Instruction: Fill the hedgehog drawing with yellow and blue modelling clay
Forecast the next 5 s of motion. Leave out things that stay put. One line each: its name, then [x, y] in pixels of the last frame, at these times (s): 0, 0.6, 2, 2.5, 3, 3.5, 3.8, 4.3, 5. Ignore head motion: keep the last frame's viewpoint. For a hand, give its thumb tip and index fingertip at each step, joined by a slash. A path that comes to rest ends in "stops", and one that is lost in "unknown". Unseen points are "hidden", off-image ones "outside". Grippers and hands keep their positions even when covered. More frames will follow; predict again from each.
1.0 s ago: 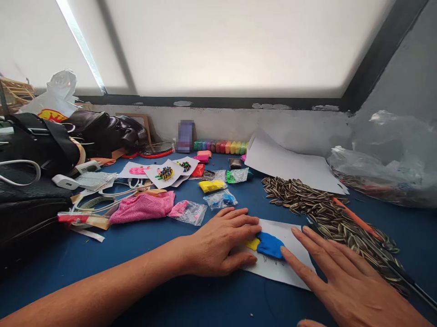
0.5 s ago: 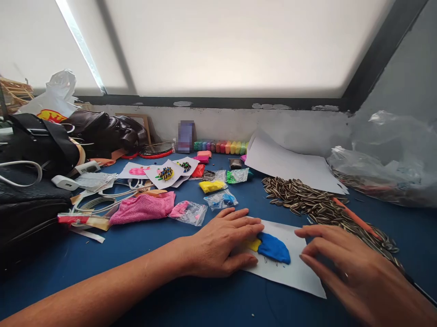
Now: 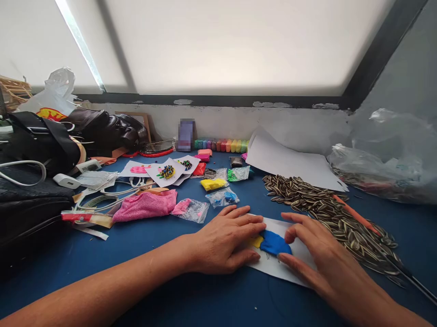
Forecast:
right hand: [280, 249]/[288, 248] [272, 244]/[277, 226] [271, 245]/[273, 219] [282, 254]/[288, 249] [286, 252]/[294, 238] [286, 255]/[295, 240] [290, 248]/[295, 235] [282, 251]/[287, 239] [294, 260]/[277, 256]

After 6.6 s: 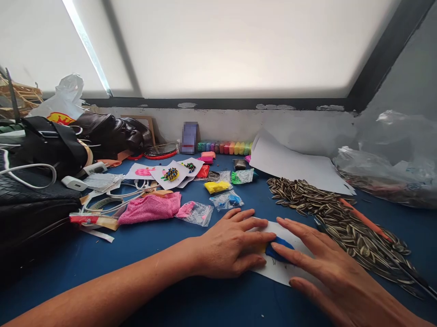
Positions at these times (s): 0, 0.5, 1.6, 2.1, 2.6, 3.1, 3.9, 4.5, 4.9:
left hand: [266, 267]/[278, 239] [266, 266]/[279, 241] [264, 266]/[278, 241] [266, 267]/[278, 238] [265, 265]/[272, 231] stops
right hand: [291, 271]/[271, 246] [298, 271]/[279, 255] [295, 270]/[276, 262] [302, 268]/[281, 254] [305, 273]/[284, 253] [301, 274]/[282, 258] [299, 284]/[279, 252] [307, 255]/[296, 251] [302, 253]/[289, 245]

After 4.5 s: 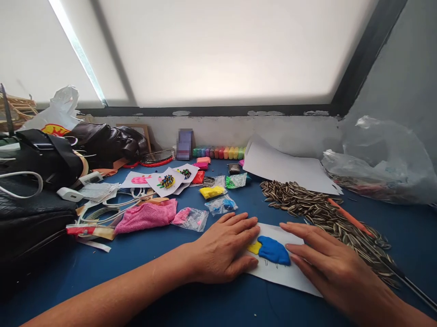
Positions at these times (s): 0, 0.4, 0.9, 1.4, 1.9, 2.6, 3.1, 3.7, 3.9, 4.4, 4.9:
hedgehog drawing with yellow and blue clay: [275, 256] [275, 256] [275, 256] [275, 256] [270, 245] stops
left hand: [256, 266]/[262, 232] [256, 265]/[262, 231] [257, 264]/[263, 231] [256, 265]/[263, 232] [260, 257]/[258, 230] [260, 259]/[263, 225] stops
right hand: [294, 253]/[284, 250] [290, 251]/[278, 245] [294, 254]/[287, 254] [292, 251]/[281, 236] [308, 251]/[287, 248] [318, 264]/[291, 261] [317, 262]/[282, 250] [298, 268]/[276, 248] [292, 274]/[274, 248] [284, 259]/[265, 243] [283, 259]/[265, 245]

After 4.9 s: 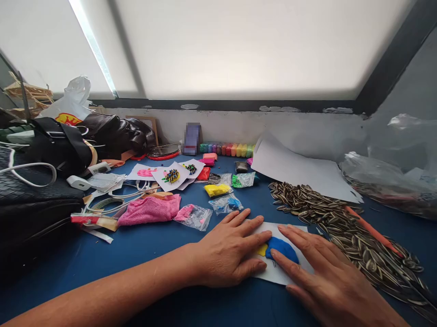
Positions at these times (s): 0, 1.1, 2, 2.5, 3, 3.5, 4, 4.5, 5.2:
left hand: [266, 270]/[273, 236] [266, 270]/[272, 235] [266, 270]/[274, 234] [266, 269]/[271, 231] [260, 268]/[270, 232] [262, 266]/[266, 228] unknown
right hand: [293, 272]/[272, 254] [290, 271]/[271, 254] [289, 278]/[271, 259] [287, 281]/[269, 261] [281, 288]/[269, 263] [277, 286]/[266, 260] [278, 284]/[265, 257] [278, 287]/[264, 257] [274, 286]/[264, 248]

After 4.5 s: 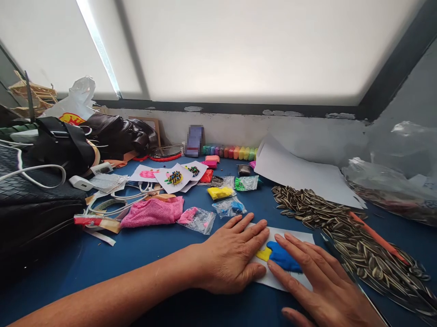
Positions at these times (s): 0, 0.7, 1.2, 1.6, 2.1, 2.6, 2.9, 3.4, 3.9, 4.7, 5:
left hand: [270, 272]/[271, 233] [269, 273]/[272, 233] [268, 273]/[273, 234] [270, 275]/[278, 239] [269, 275]/[279, 240] [265, 274]/[280, 245] [265, 275]/[282, 247] [265, 276]/[282, 241] [268, 277]/[268, 229] stops
right hand: [284, 294]/[270, 262] [280, 293]/[270, 254] [307, 275]/[288, 256] [295, 288]/[280, 259] [302, 281]/[287, 258] [309, 284]/[291, 263] [308, 291]/[293, 269] [302, 294]/[285, 268] [302, 289]/[291, 254] [308, 310]/[291, 266] [315, 303]/[301, 269]

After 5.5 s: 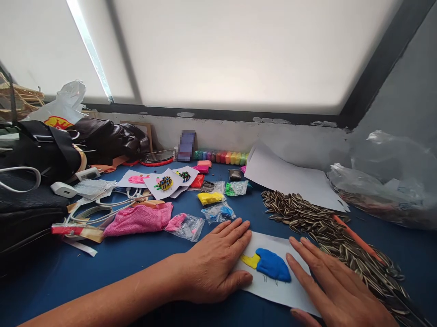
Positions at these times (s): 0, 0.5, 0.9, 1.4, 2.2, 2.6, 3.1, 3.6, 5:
hedgehog drawing with yellow and blue clay: [271, 267] [273, 269] [280, 279] [272, 272] [266, 277] [266, 278] [267, 276] [267, 268] [267, 268]
left hand: [254, 283]/[258, 235] [249, 286]/[258, 232] [243, 251]/[252, 215] [250, 240]/[245, 243] [260, 313]/[262, 240] [260, 300]/[265, 235] [258, 310]/[262, 241] [259, 299]/[262, 237] [260, 304]/[259, 236]
right hand: [293, 299]/[285, 255] [300, 257]/[286, 237] [313, 261]/[304, 254] [320, 260]/[313, 228] [291, 283]/[277, 250] [290, 283]/[273, 256] [291, 282]/[275, 259] [289, 265]/[272, 249] [277, 274]/[265, 252]

